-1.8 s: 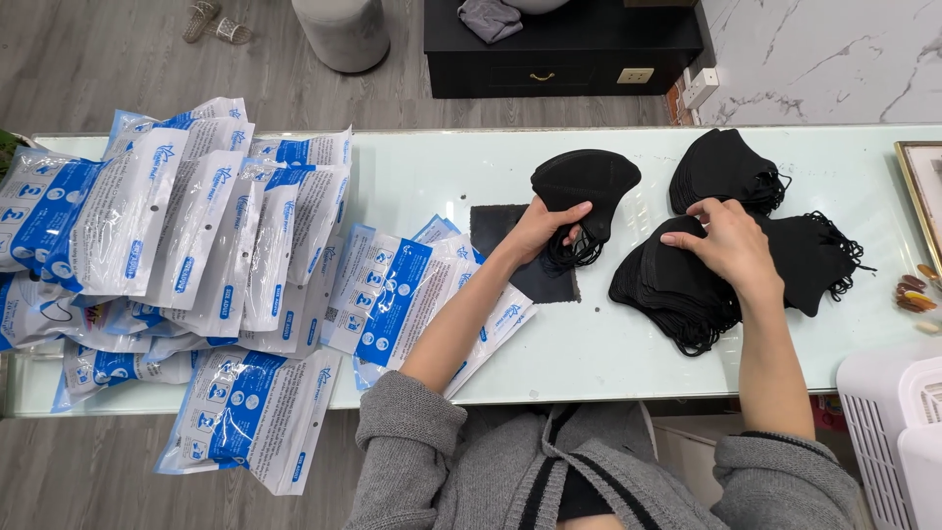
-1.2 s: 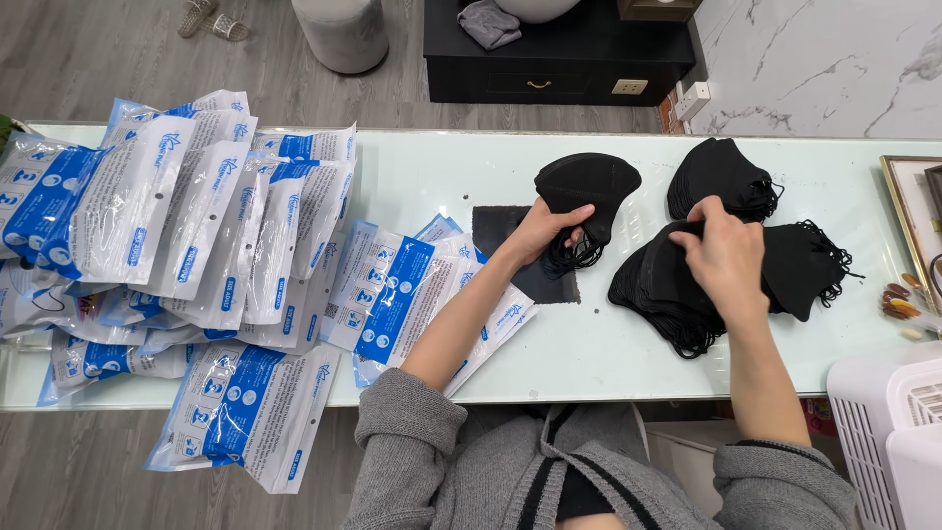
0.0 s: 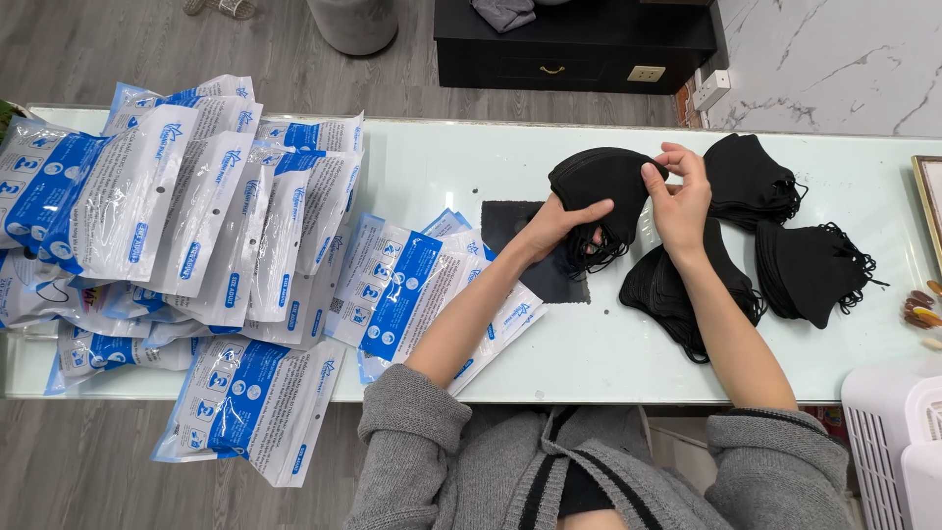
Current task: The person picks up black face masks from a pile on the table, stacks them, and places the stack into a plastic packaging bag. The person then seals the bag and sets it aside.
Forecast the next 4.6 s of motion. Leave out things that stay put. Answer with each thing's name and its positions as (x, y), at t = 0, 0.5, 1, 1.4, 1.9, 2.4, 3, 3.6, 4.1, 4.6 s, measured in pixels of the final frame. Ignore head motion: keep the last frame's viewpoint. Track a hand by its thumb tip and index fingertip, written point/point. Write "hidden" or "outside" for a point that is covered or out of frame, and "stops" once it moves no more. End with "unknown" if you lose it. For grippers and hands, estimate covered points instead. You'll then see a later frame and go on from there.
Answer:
black face mask: hidden hidden (695, 270) (693, 268) (711, 255) (658, 211) (604, 205) (605, 190) hidden hidden
left hand: (612, 206)/(615, 192) (606, 217)/(608, 198) (608, 216)/(600, 211) (608, 216)/(601, 210) (609, 215)/(600, 210) (604, 209)/(605, 204) (582, 172)/(596, 174) (605, 214)/(608, 192) (607, 214)/(604, 213) (607, 213)/(601, 214)
right hand: (647, 162)/(657, 165) (637, 181)/(649, 153) (688, 241)/(687, 218) (689, 235)/(709, 212) (750, 221)/(747, 209) (711, 183)/(719, 177) (647, 179)/(652, 172) (649, 182)/(656, 165) (673, 257)/(675, 227) (678, 248)/(709, 219)

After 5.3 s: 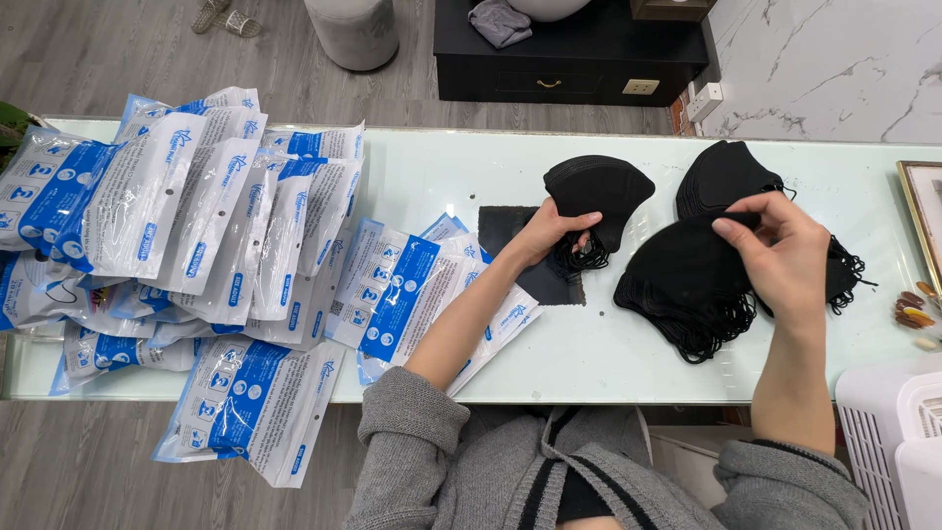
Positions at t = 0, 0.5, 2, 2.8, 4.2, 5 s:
black face mask: (695, 258) (605, 209) hidden hidden hidden hidden
black face mask: hidden hidden (683, 273) (687, 264) (603, 197) hidden
left hand: (602, 217)/(594, 220) (589, 202)/(594, 191) (603, 221)/(597, 217) (602, 219)/(596, 215) (606, 223)/(606, 217) (604, 220)/(593, 225)
right hand: (719, 222)/(731, 216) (646, 196)/(654, 186) (676, 253)/(688, 220) (718, 231)/(721, 224) (645, 185)/(654, 181) (677, 251)/(689, 224)

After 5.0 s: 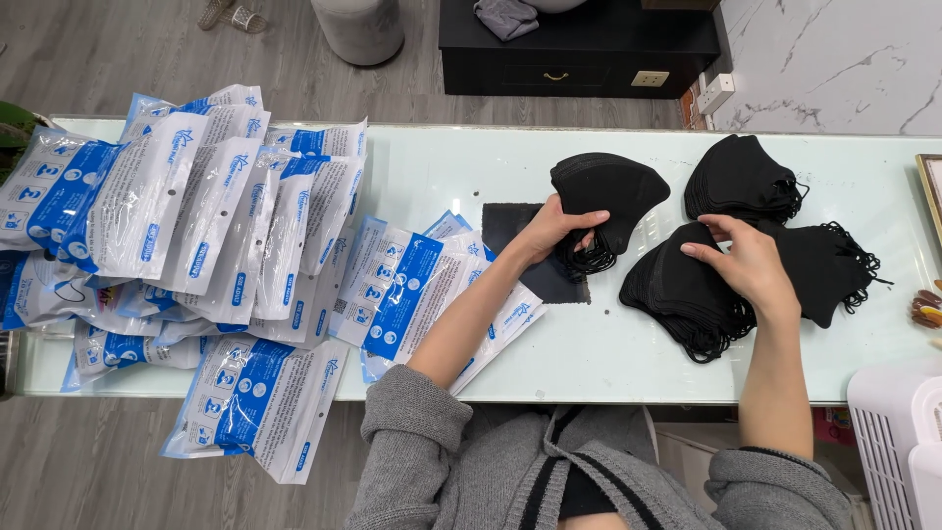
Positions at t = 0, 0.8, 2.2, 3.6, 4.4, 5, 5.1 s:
black face mask: (690, 271) (679, 239) hidden hidden hidden hidden hidden
black face mask: hidden hidden (682, 277) (592, 219) hidden hidden hidden
left hand: (609, 216)/(599, 221) (608, 214)/(600, 217) (599, 220)/(602, 205) (570, 197)/(592, 187) (601, 236)/(606, 211) (605, 234)/(602, 220) (602, 235)/(605, 211)
right hand: (685, 247)/(698, 219) (704, 209)/(723, 196) (685, 268)/(694, 228) (636, 212)/(642, 206) (671, 243)/(676, 209) (671, 259)/(687, 225) (673, 263)/(690, 224)

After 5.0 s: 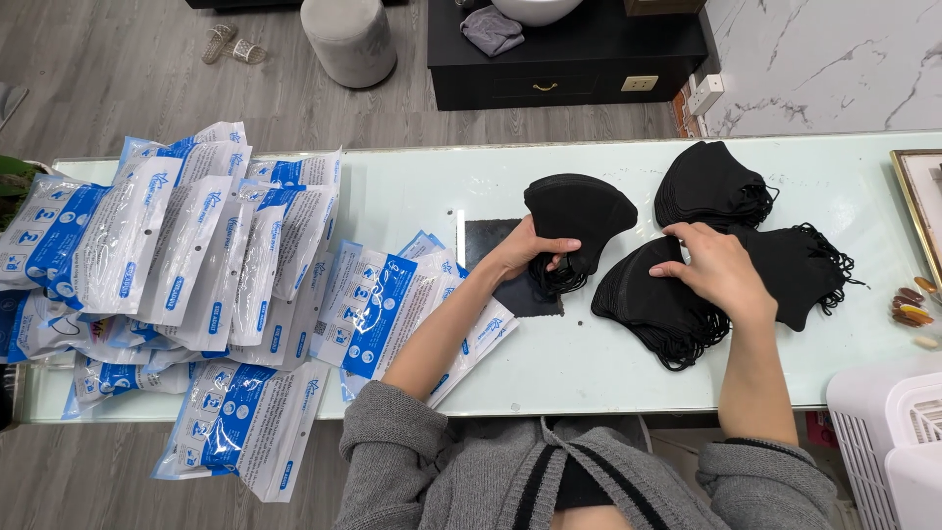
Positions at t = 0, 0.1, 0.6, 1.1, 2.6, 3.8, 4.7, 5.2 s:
black face mask: (656, 284) (657, 284) (659, 286) (592, 240) hidden hidden hidden hidden
black face mask: hidden hidden hidden hidden (655, 290) (654, 289) (654, 272) (589, 223)
left hand: (581, 247)/(580, 233) (579, 248)/(582, 223) (579, 248)/(582, 226) (573, 235)/(577, 214) (574, 243)/(577, 222) (575, 242)/(579, 221) (575, 241)/(581, 224) (549, 196)/(579, 202)
right hand: (651, 268)/(667, 233) (654, 272)/(670, 232) (657, 265)/(656, 251) (630, 232)/(632, 219) (652, 281)/(659, 236) (651, 276)/(663, 253) (656, 247)/(662, 238) (627, 223)/(635, 206)

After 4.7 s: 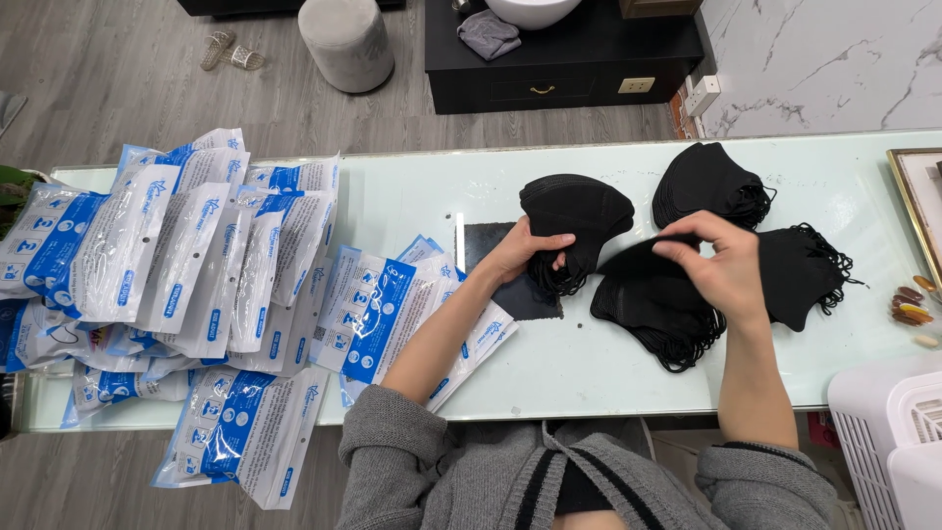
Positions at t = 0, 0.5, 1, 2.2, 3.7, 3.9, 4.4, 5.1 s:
stack of black face masks: (575, 213) (575, 208) (581, 217) (578, 216) (571, 207) (575, 201) (580, 216) (544, 181)
black face mask: (652, 271) (587, 223) (584, 220) hidden hidden hidden hidden hidden
black face mask: hidden hidden hidden (656, 289) (607, 219) (585, 248) (585, 216) hidden
left hand: (574, 242)/(578, 224) (546, 197)/(577, 202) (579, 251)/(585, 232) (572, 245)/(580, 219) (565, 219)/(571, 202) (553, 216)/(559, 205) (577, 250)/(583, 219) (548, 206)/(545, 188)
right hand: (653, 246)/(659, 237) (625, 222)/(632, 205) (614, 223)/(630, 201) (657, 267)/(664, 239) (653, 220)/(653, 208) (632, 238)/(630, 226) (629, 226)/(630, 211) (653, 296)/(649, 267)

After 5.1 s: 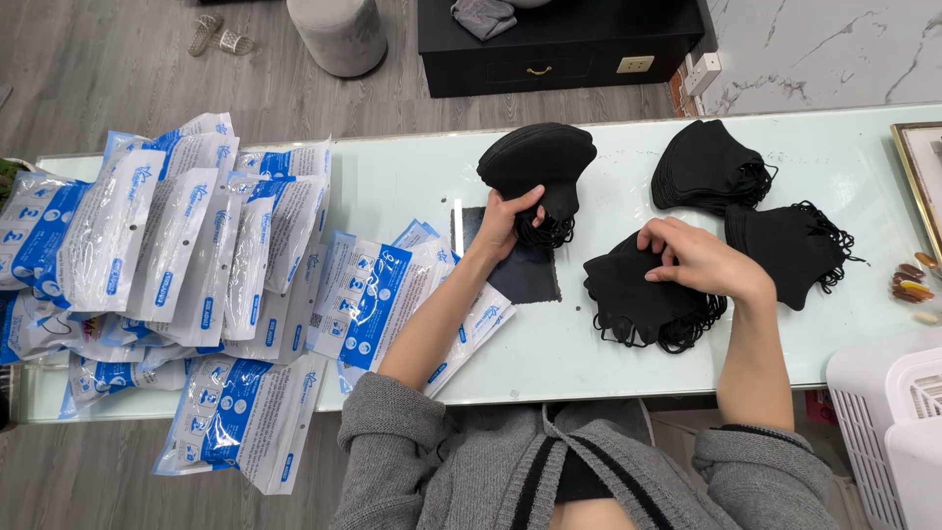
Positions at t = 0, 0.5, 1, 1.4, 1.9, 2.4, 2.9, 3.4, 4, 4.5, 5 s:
stack of black face masks: (539, 163) (542, 164) (547, 167) (550, 167) (556, 170) (564, 177) (559, 172) (543, 167) (563, 179) (572, 192) (568, 188)
black face mask: (636, 287) (638, 287) (636, 294) (644, 281) (574, 192) (567, 181) hidden hidden hidden hidden hidden
black face mask: hidden hidden hidden hidden (582, 287) (582, 287) (569, 291) (642, 274) (583, 205) (560, 194) hidden
left hand: (543, 189)/(540, 171) (548, 180)/(546, 180) (554, 182)/(551, 183) (556, 185)/(556, 185) (520, 169)/(561, 169) (564, 205)/(566, 179) (556, 196)/(554, 175) (542, 179)/(539, 187) (542, 182)/(569, 198) (572, 207)/(579, 199) (580, 214)/(579, 207)
right hand: (650, 279)/(645, 250) (658, 258)/(659, 260) (651, 283)/(655, 270) (665, 272)/(666, 245) (585, 168)/(590, 155) (577, 163)/(587, 139) (591, 282)/(608, 251) (666, 243)/(666, 227) (602, 185)/(601, 174) (558, 170)/(564, 161) (576, 187)/(590, 146)

